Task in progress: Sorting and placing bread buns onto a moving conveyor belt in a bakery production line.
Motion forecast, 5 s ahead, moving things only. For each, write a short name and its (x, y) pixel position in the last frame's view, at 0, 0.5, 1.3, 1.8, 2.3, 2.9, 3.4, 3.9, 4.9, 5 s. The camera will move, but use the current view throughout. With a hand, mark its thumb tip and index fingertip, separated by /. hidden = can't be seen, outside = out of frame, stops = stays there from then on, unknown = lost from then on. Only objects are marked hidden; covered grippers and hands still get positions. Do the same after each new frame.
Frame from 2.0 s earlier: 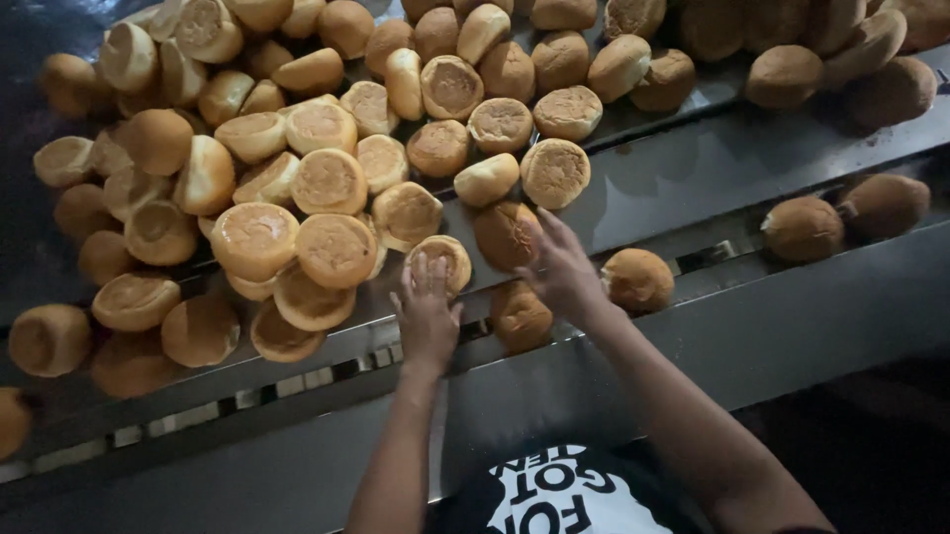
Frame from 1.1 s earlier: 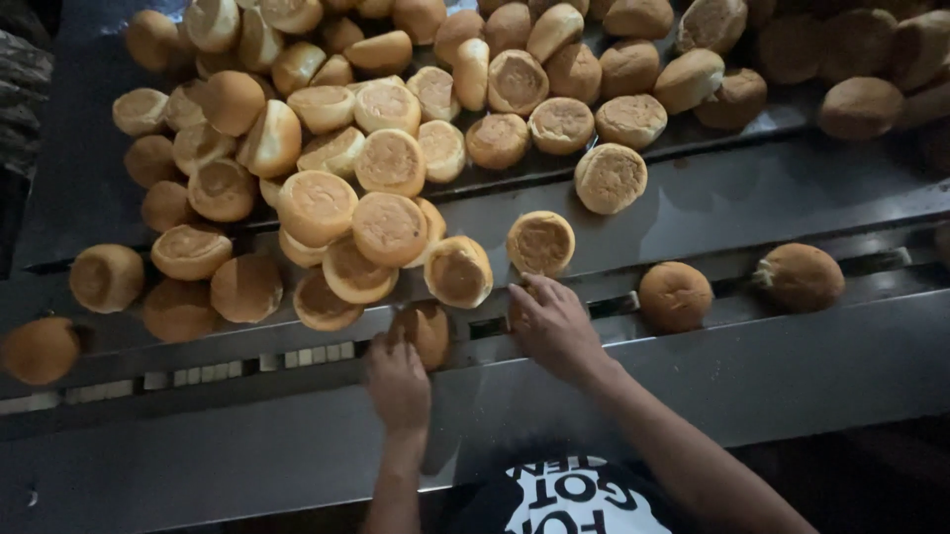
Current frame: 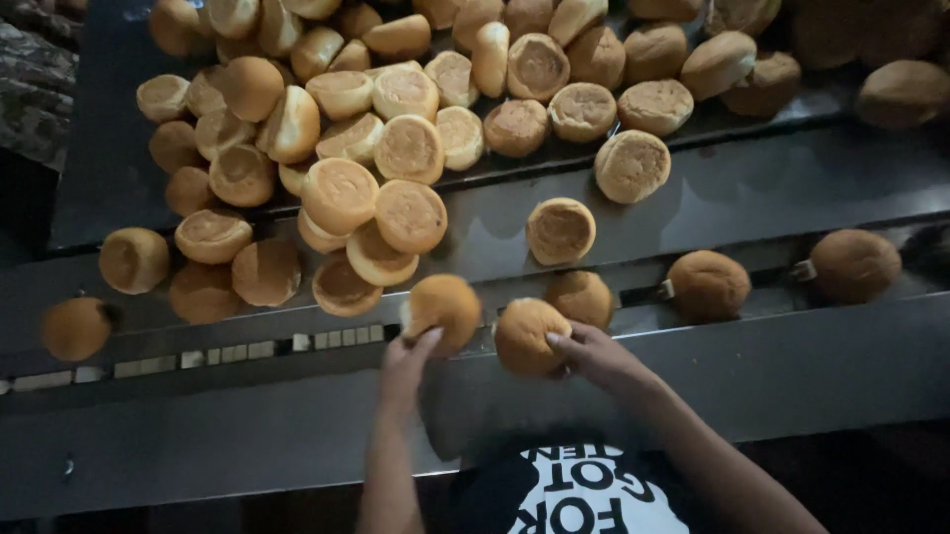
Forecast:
golden bun: (561, 231) (561, 231) (548, 215) (446, 224) (423, 217) (422, 232) (422, 232) (425, 228) (572, 303) (578, 300)
golden bun: (531, 335) (497, 321) (661, 336) (661, 336) (661, 336) (661, 336) (661, 336) (661, 336) hidden hidden
golden bun: (442, 313) (402, 324) (528, 344) stops
golden bun: (344, 286) (344, 286) (344, 286) (356, 314) (366, 330) (456, 315) (546, 319) (566, 307) (715, 284) (715, 284)
golden bun: (382, 255) (382, 255) (394, 264) (421, 282) (411, 270) (575, 304) (876, 260) stops
golden bun: (410, 217) (410, 217) (410, 217) (410, 217) (410, 217) (410, 217) (410, 217) (410, 217) (468, 218) (510, 246)
left hand: (442, 334)/(431, 329) (421, 355)/(405, 325) (415, 284)/(377, 234) (423, 309)/(426, 258) (417, 269)/(400, 228) (456, 276)/(415, 237) (544, 345)/(543, 333) (434, 243)/(412, 216) (462, 263)/(442, 220) (496, 282)/(475, 240)
right hand: (545, 336)/(541, 336) (507, 340)/(501, 304) (545, 206)/(550, 231) (455, 252)/(454, 233) (435, 252)/(425, 200) (599, 292)/(601, 277) (564, 346)/(555, 294) (565, 349)/(565, 312) (567, 322)/(600, 267) (560, 325)/(593, 261)

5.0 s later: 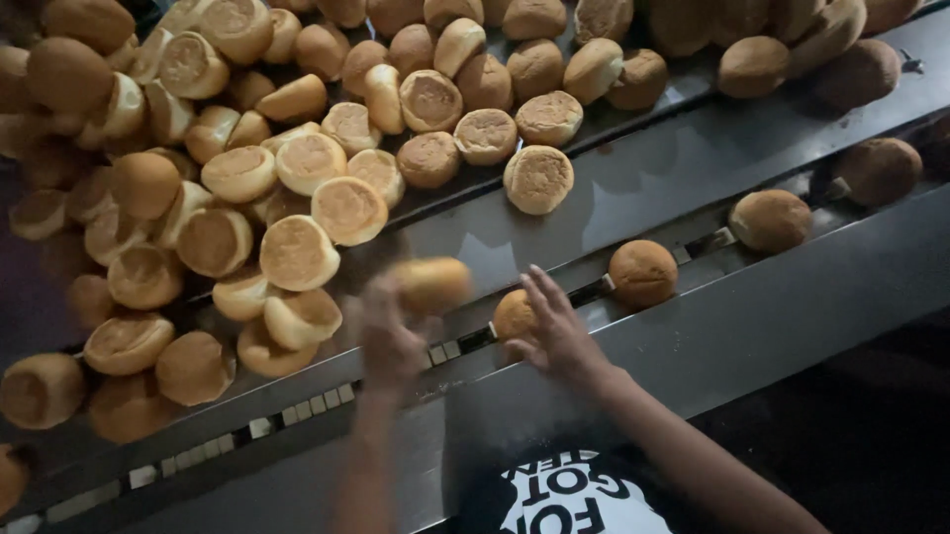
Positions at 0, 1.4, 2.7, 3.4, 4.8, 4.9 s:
golden bun: (430, 285) (668, 244) (668, 244) (668, 244) hidden hidden
golden bun: (298, 252) (446, 319) (552, 287) stops
golden bun: (303, 317) (378, 367) (515, 311) (676, 245) stops
golden bun: (275, 350) (275, 350) (395, 361) (290, 420) (363, 374) (363, 374)
pale bun: hidden hidden (353, 354) (331, 375) (512, 306) (512, 306)
golden bun: hidden (466, 268) (466, 268) (466, 268) (414, 245) (404, 233)
left hand: (437, 318)/(405, 282) (426, 402)/(414, 342) (411, 391)/(388, 361) (310, 438)/(304, 416) (416, 265)/(407, 233) (413, 249)/(390, 225)
right hand: (508, 347)/(524, 277) (471, 337)/(480, 297) (541, 353)/(532, 290) (450, 386)/(428, 350) (473, 263)/(486, 273) (487, 276)/(483, 285)

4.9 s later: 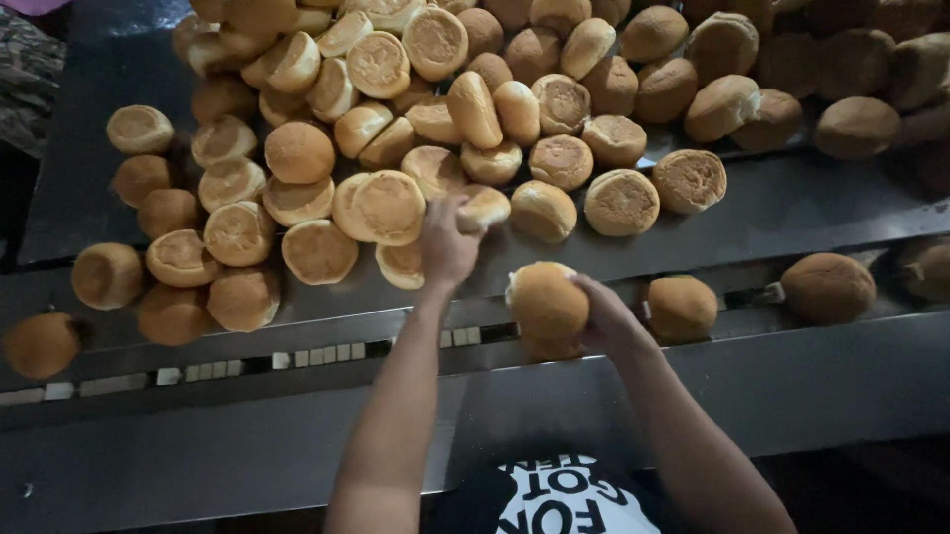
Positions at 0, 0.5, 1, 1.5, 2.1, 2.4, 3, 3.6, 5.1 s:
golden bun: (548, 301) (469, 339) (626, 344) (626, 344) (626, 344) (626, 344) hidden hidden hidden
golden bun: (479, 209) (469, 213) (494, 264) (494, 264) (487, 268) (476, 270) (411, 348) (496, 336) (496, 336)
golden bun: (389, 206) (393, 226) (511, 351) (606, 364) (606, 364) (606, 364) (606, 364) hidden hidden
golden bun: (350, 205) (353, 214) (337, 377) (467, 343) (477, 379) (477, 379) (477, 379) (477, 379) hidden
golden bun: hidden hidden (251, 388) (353, 373) (361, 401) stops
pale-bottomed bun: (401, 261) (401, 261) (401, 261) (401, 261) (414, 283) (339, 300) (217, 383) (220, 399) (686, 356)
pale-bottomed bun: (433, 172) (433, 172) (433, 172) (433, 172) (433, 172) (382, 248) (366, 295) (349, 347) (565, 321)
golden bun: (319, 251) (319, 251) (319, 251) (319, 251) (319, 251) (319, 251) (319, 251) (319, 251) (389, 280)
golden bun: hidden hidden hidden hidden (293, 201) (293, 201) (293, 201) (293, 201) (428, 223)
left hand: (484, 227)/(469, 199) (351, 238)/(381, 218) (317, 374)/(343, 360) (395, 359)/(396, 348) (436, 311)/(419, 273) (348, 296)/(373, 295) (308, 376)/(312, 383) (238, 400)/(250, 409) (425, 261)/(429, 237)
right hand: (558, 271)/(546, 279) (501, 333)/(524, 289) (531, 369)/(543, 297) (502, 354)/(509, 321) (504, 300)/(493, 247) (490, 302)/(490, 245) (417, 373)/(401, 345) (373, 370)/(340, 339) (570, 346)/(571, 311)

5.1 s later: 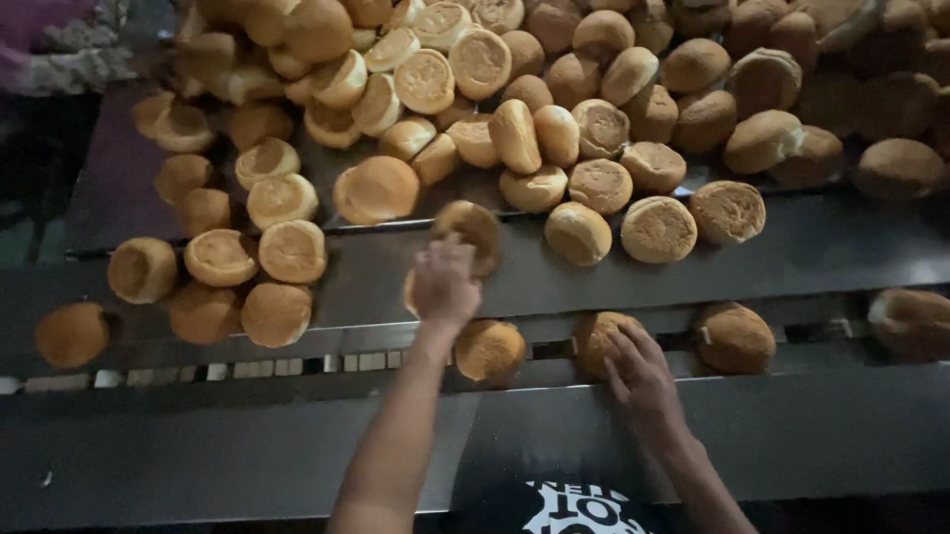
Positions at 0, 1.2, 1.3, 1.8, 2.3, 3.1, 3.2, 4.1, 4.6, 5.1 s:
pale-bottomed bun: (606, 344) (779, 354) (779, 354) (779, 354) hidden hidden hidden hidden hidden hidden
golden bun: (425, 291) (503, 360) (503, 360) (503, 360) (546, 335) (509, 359) stops
golden bun: (466, 237) (533, 392) (553, 382) (637, 361) (680, 361) (612, 364) (626, 363) (713, 472) (713, 472) hidden
golden bun: (378, 188) (393, 374) (411, 375) (462, 375) hidden hidden hidden hidden hidden hidden
golden bun: (292, 251) (292, 251) (292, 251) (292, 251) (292, 251) (292, 251) (284, 309) (485, 382) (555, 437) (644, 352)
golden bun: (282, 202) (282, 202) (282, 202) (282, 202) (282, 202) (282, 202) (282, 202) (488, 295) (475, 349) (485, 405)
golden bun: hidden (283, 196) (283, 196) (283, 196) (283, 196) (283, 196) (283, 196) (480, 237) (449, 295) (479, 328)
left hand: (463, 275)/(468, 251) (359, 382)/(358, 357) (382, 384)/(387, 354) (507, 372)/(519, 343) (553, 350)/(533, 330) (397, 324)/(363, 303) (362, 298)/(315, 275) (494, 395)/(494, 366) (447, 333)/(452, 322) (473, 389)/(466, 367)
right hand: (607, 369)/(608, 333) (552, 426)/(546, 343) (563, 413)/(568, 334) (629, 359)/(623, 338) (675, 380)/(691, 316) (610, 379)/(604, 344) (616, 375)/(609, 341) (512, 350)/(520, 317) (555, 421)/(535, 368) (644, 332)/(673, 323)

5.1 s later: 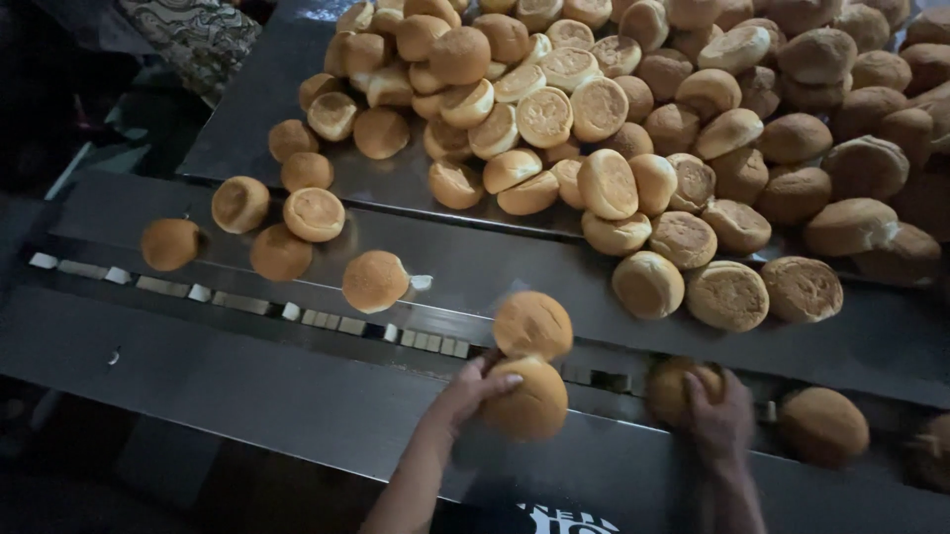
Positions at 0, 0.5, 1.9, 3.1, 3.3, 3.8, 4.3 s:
golden bun: (684, 393) (777, 421) hidden hidden hidden hidden hidden
golden bun: (524, 398) (585, 445) (689, 395) (689, 395) hidden hidden hidden
golden bun: (533, 326) (661, 398) (822, 421) hidden hidden hidden hidden
golden bun with torn edge: (376, 280) (376, 280) (465, 322) (707, 385) stops
golden bun: (647, 285) (647, 285) (579, 368) (833, 408) stops
golden bun: (615, 233) (615, 233) (615, 233) (619, 233) (575, 256) (446, 351) (491, 356)
golden bun: (683, 240) (683, 240) (683, 240) (698, 246) (740, 240) (564, 386) (553, 377)
golden bun: hidden hidden (460, 182) (460, 182) (460, 182) (460, 182) (468, 286)
left hand: (521, 378)/(511, 361) (599, 432)/(604, 405) (446, 351)/(438, 315) (610, 263)/(607, 234) (561, 274)/(553, 253) (415, 349)/(416, 336) (482, 326)/(472, 291)
right hand: (687, 376)/(717, 376) (662, 398)/(670, 360) (559, 414)/(539, 373) (691, 276)/(706, 247) (745, 271)/(754, 248) (583, 376)/(570, 376) (553, 362)/(558, 351)

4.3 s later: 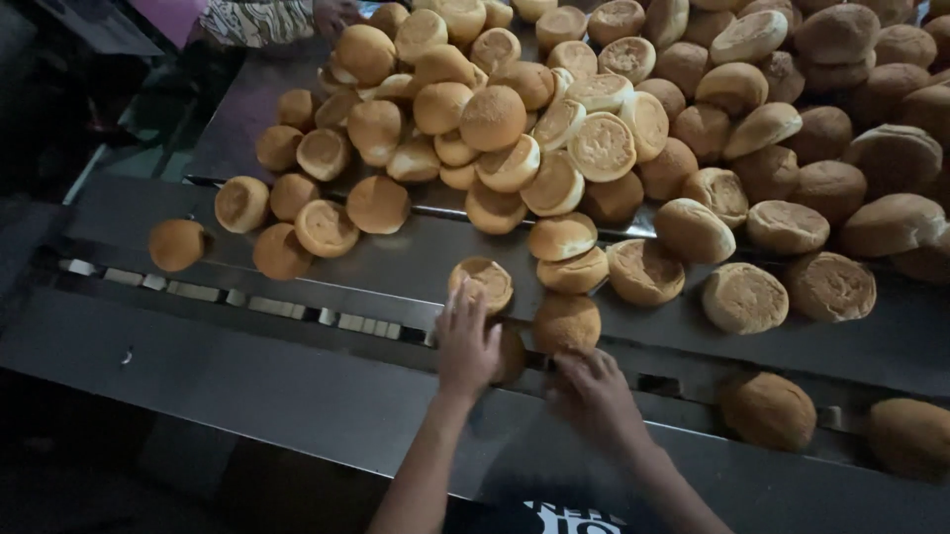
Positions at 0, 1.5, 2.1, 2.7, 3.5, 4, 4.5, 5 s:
golden bun: (572, 378) (809, 421) hidden hidden hidden hidden hidden hidden
golden bun: (481, 285) (517, 368) (556, 324) (556, 324) (556, 324) hidden hidden hidden
golden bun: hidden (571, 334) (476, 355) (551, 363) (551, 363) (551, 363) hidden hidden
golden bun: (563, 236) (563, 236) (563, 236) (512, 232) (402, 333) (470, 338) (531, 383) (531, 383)
golden bun: (573, 270) (573, 270) (573, 270) (509, 241) (535, 304) (604, 382) stops
golden bun: (646, 271) (646, 271) (646, 271) (646, 271) (646, 271) (646, 271) (558, 280) (365, 330)
golden bun: (695, 231) (695, 231) (695, 231) (695, 231) (695, 231) (695, 231) (644, 276) (484, 353)
left hand: (495, 325)/(484, 290) (503, 322)/(494, 290) (411, 268)/(385, 244) (538, 242)/(518, 236) (411, 350)/(378, 324) (517, 352)/(510, 306) (560, 309)/(544, 274) (372, 338)/(343, 320)
right hand: (570, 363)/(574, 351) (591, 315)/(572, 319) (475, 378)/(468, 334) (544, 290)/(541, 247) (590, 285)/(568, 294) (618, 343)/(636, 313) (652, 303)/(665, 269) (531, 347)/(533, 325)

